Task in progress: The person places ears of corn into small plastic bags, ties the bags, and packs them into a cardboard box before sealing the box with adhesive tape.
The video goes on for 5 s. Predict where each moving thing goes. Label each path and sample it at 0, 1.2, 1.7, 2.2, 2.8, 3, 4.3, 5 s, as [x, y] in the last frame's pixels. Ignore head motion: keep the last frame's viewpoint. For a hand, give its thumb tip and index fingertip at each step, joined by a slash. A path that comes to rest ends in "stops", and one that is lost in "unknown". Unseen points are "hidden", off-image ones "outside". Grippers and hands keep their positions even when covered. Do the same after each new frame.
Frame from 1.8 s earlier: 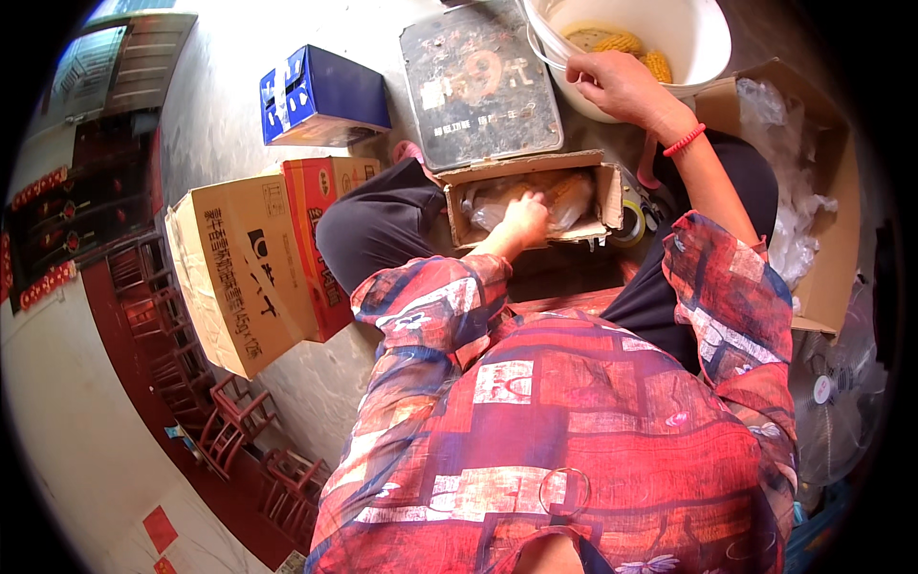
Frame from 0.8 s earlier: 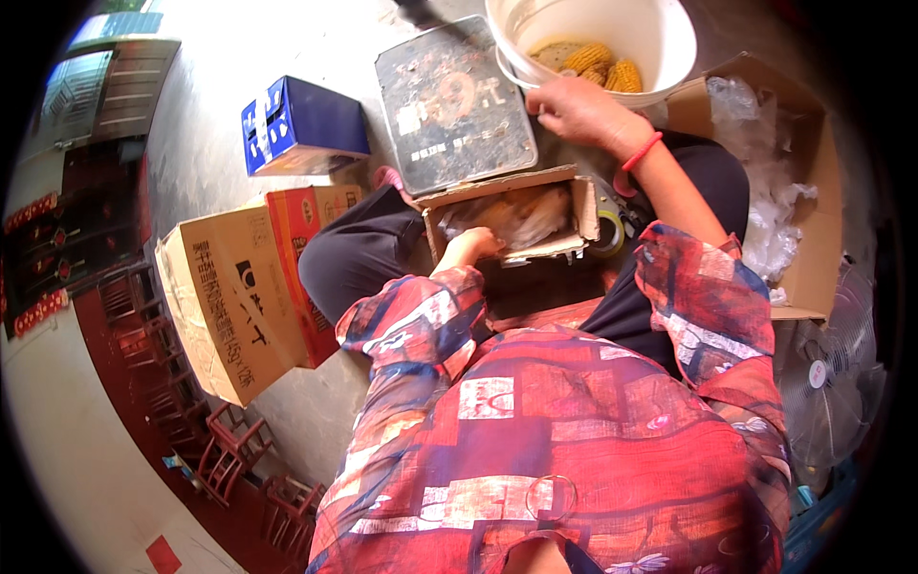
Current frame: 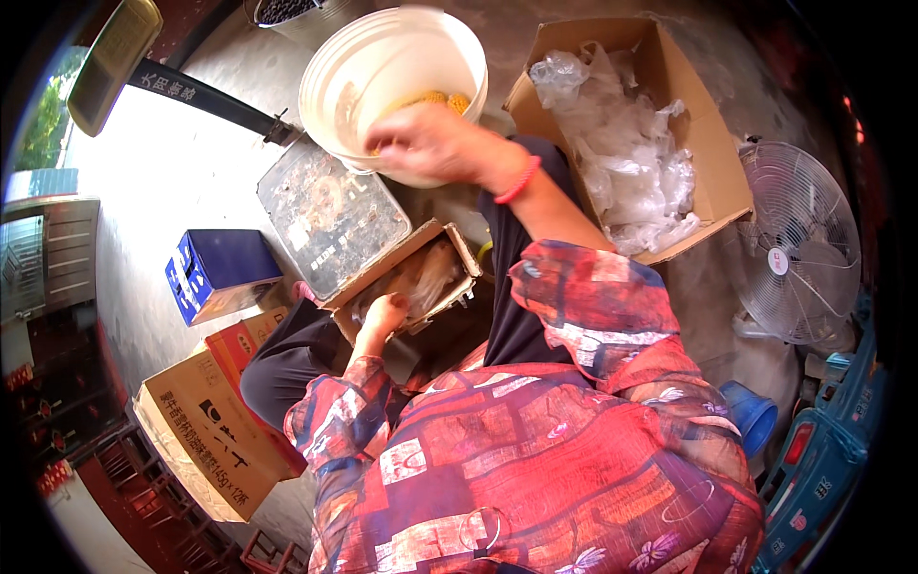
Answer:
bagged ear of corn: [412, 284] [397, 299] stops
clear plastic bag: [638, 172] [639, 143] [642, 75] [293, 233] [289, 238] [294, 217] [345, 248] [315, 255]
left hand: [406, 305]/[407, 301] [339, 268]/[339, 256] [339, 247]/[341, 236] [311, 206]/[317, 189] [289, 206]/[291, 200] [298, 212]/[287, 197] [339, 216]/[340, 214] [301, 203]/[305, 199]
right hand: [391, 151]/[379, 145] [664, 137]/[665, 136] [674, 75]/[669, 66] [342, 175]/[329, 175] [341, 158]/[334, 152] [357, 128]/[347, 127] [355, 218]/[363, 210] [347, 191]/[360, 198]

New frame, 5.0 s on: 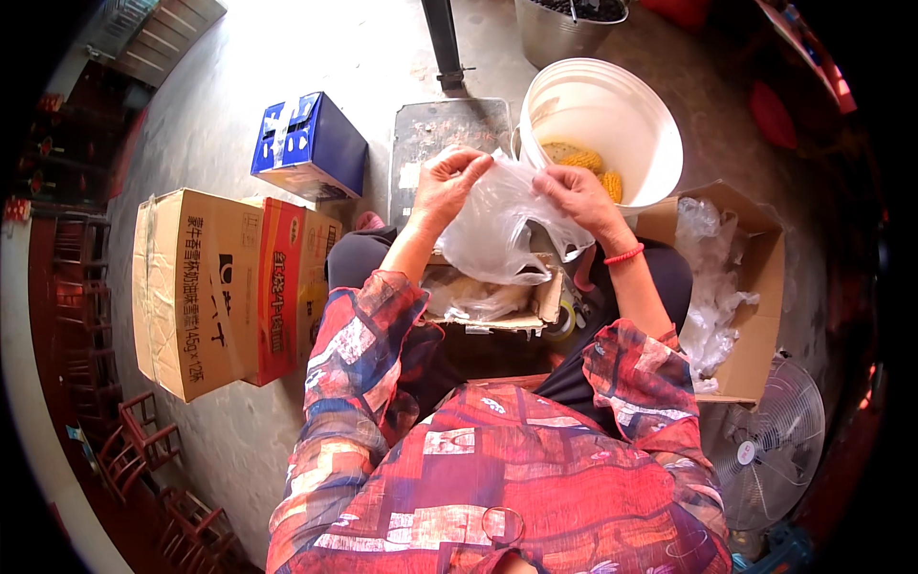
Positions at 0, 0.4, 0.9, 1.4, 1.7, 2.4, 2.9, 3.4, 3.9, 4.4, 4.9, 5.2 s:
clear plastic bag: [502, 218] [492, 205] [494, 236] [505, 211] [507, 213] [509, 204] [494, 238] [501, 263] [490, 264] [484, 260] [538, 278] [528, 273]
left hand: [489, 162]/[491, 161] [444, 136]/[455, 142] [510, 191]/[501, 155] [490, 175]/[492, 175] [471, 165]/[474, 165] [475, 163]/[470, 155] [462, 178]/[471, 166] [457, 195]/[462, 191] [461, 216]/[479, 215] [478, 205]/[478, 203] [527, 203]/[522, 197] [541, 202]/[530, 195]
right hand: [535, 186]/[537, 199] [532, 191]/[525, 185] [536, 169]/[527, 186] [496, 207]/[494, 190] [520, 190]/[522, 188] [525, 189]/[526, 186] [523, 221]/[515, 221] [516, 254]/[516, 248] [514, 281]/[512, 276] [533, 246]/[522, 237] [568, 105]/[562, 102] [571, 114]/[572, 117]

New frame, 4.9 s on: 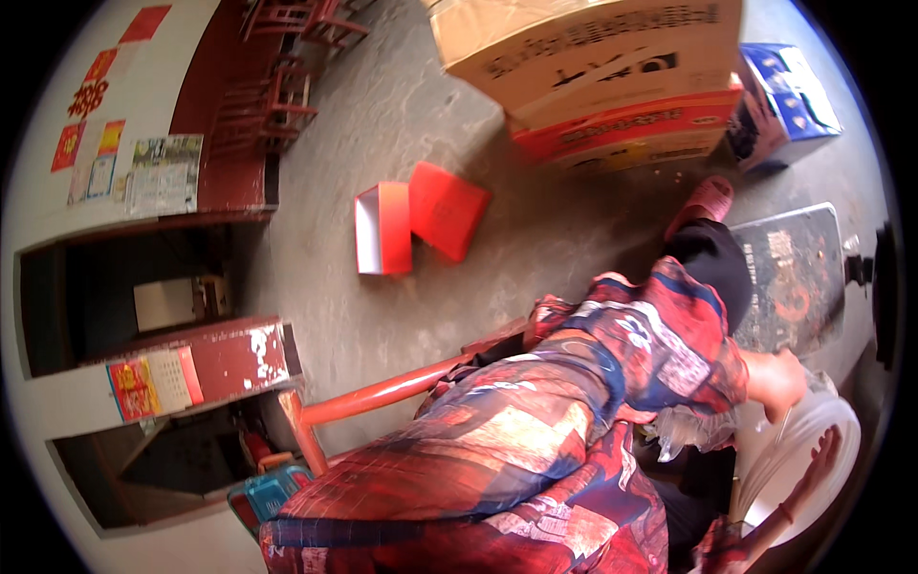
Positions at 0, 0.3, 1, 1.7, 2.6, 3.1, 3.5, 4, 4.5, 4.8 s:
clear plastic bag: [703, 428] [710, 423] [728, 409] [741, 374] [691, 402] [681, 399] [685, 427] [676, 419] [675, 415] [677, 412]
yellow ear of corn: hidden hidden hidden [734, 459] [698, 393] [678, 399] [679, 418] hidden hidden hidden
left hand: [767, 416]/[772, 404] [766, 433]/[772, 414] [758, 410]/[764, 404] [803, 373]/[803, 359] [724, 413]/[721, 409] [723, 372]/[715, 354] [701, 433]/[720, 432] [674, 431]/[700, 424] [695, 428]/[701, 419] [704, 426]/[704, 418]
right hand: [830, 438]/[833, 426] [823, 410]/[820, 408] [802, 424]/[795, 425] [729, 503]/[740, 463] [678, 409]/[693, 400] [667, 455]/[665, 453] [701, 460]/[707, 458] [687, 429]/[692, 429] [696, 431]/[705, 426] [696, 428]/[704, 421]

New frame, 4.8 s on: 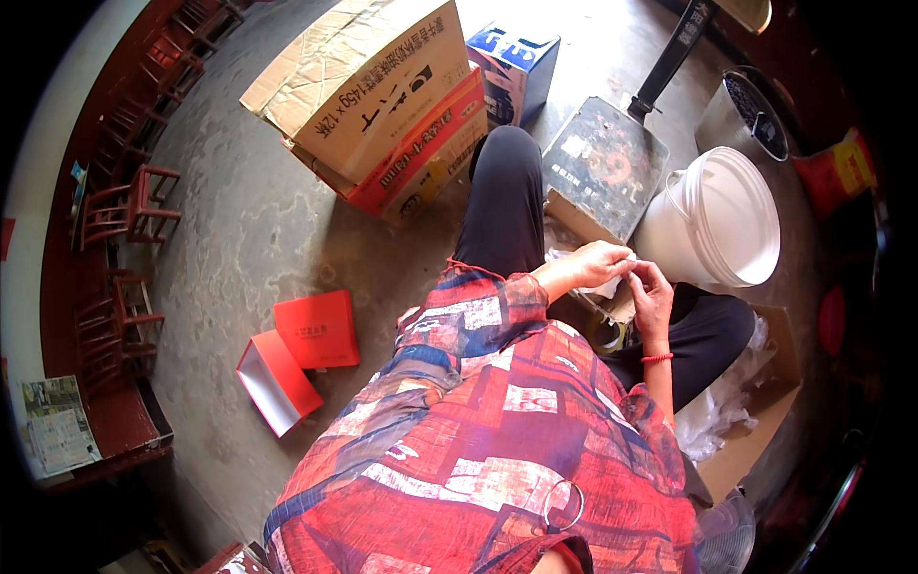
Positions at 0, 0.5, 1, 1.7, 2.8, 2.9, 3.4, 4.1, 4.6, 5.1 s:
clear plastic bag: [608, 283] [607, 282] [606, 278] [608, 286] [595, 282] [592, 283] [588, 281] [606, 272] [598, 274] [604, 262]
left hand: [632, 265]/[628, 266] [631, 257]/[620, 262] [631, 265]/[626, 271] [617, 265]/[622, 261] [601, 269]/[603, 260] [599, 270]/[597, 262] [610, 268]/[602, 264] [605, 253]/[602, 247] [597, 264]/[597, 248] [589, 271]/[595, 255]
right hand: [630, 275]/[630, 265] [632, 272]/[632, 272] [630, 275]/[631, 258] [623, 272]/[615, 266] [615, 271]/[615, 264] [612, 272]/[612, 263] [597, 271]/[603, 263] [625, 267]/[627, 265] [619, 259]/[618, 253] [626, 248]/[625, 239]

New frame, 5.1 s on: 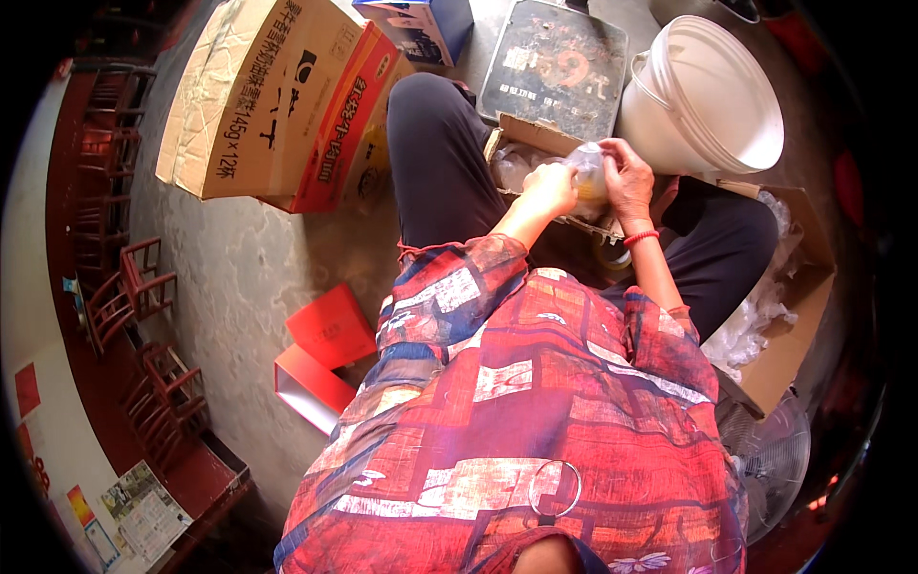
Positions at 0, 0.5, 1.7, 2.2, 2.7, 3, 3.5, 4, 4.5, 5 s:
clear plastic bag: [587, 178] [582, 179] [597, 171] [577, 176] [573, 165] [576, 176] [578, 177] [572, 174] [572, 171] [581, 169]
yellow ear of corn: [587, 185] hidden [560, 174] [566, 181] [563, 174] [568, 180] [570, 180] [562, 176] [564, 173] [571, 169]
left hand: [573, 192]/[575, 171] [570, 204]/[567, 195] [567, 221]/[570, 194] [568, 223]/[571, 201] [571, 231]/[568, 217] [566, 256]/[559, 246] [565, 256]/[559, 245] [556, 264]/[548, 249] [561, 255]/[552, 240] [556, 244]/[552, 220]
right hand: [606, 156]/[602, 147] [577, 212]/[579, 211] [589, 188]/[599, 166] [600, 208]/[596, 211] [590, 183]/[585, 162] [590, 213]/[589, 207] [585, 218]/[576, 206] [573, 196]/[565, 187] [563, 197]/[558, 192] [590, 189]/[583, 183]

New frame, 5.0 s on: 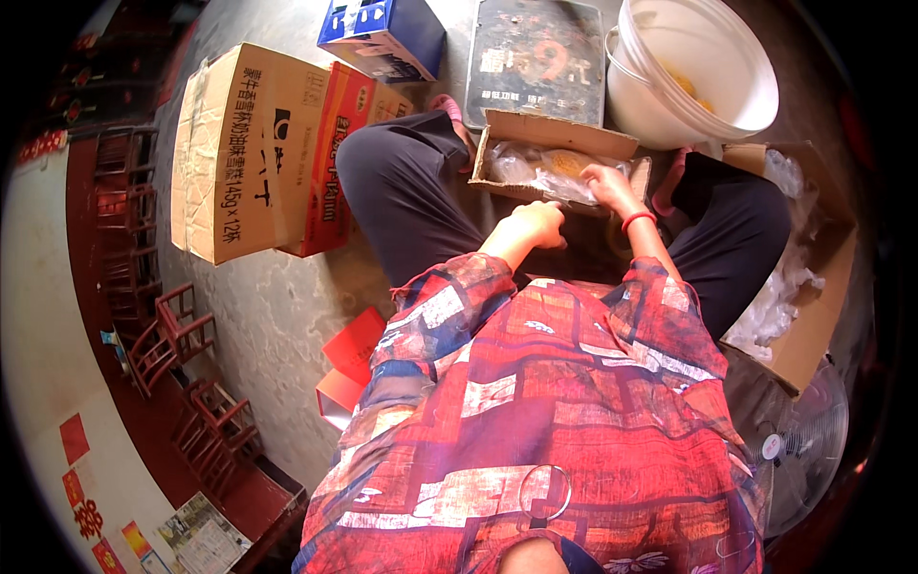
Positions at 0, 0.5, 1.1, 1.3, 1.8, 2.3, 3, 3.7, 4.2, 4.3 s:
small brown cardboard box: [556, 165] [557, 176] [554, 178] [552, 178] [554, 171] [555, 180] [556, 178] [549, 186] stops
left hand: [560, 246]/[553, 221] [541, 161]/[542, 131] [499, 158]/[473, 133] [504, 164]/[481, 130] [519, 162]/[517, 116] [522, 151]/[528, 135] [506, 175]/[490, 148] [519, 188]/[513, 179] [480, 157]/[472, 166] [480, 155]/[480, 172]
right hand: [589, 182]/[581, 176] [642, 172]/[652, 160] [626, 187]/[630, 180] [618, 189]/[616, 178] [618, 193]/[614, 173] [625, 194]/[620, 177] [614, 185]/[623, 170] [615, 179]/[616, 186] [613, 187]/[620, 194] [610, 185]/[615, 193]

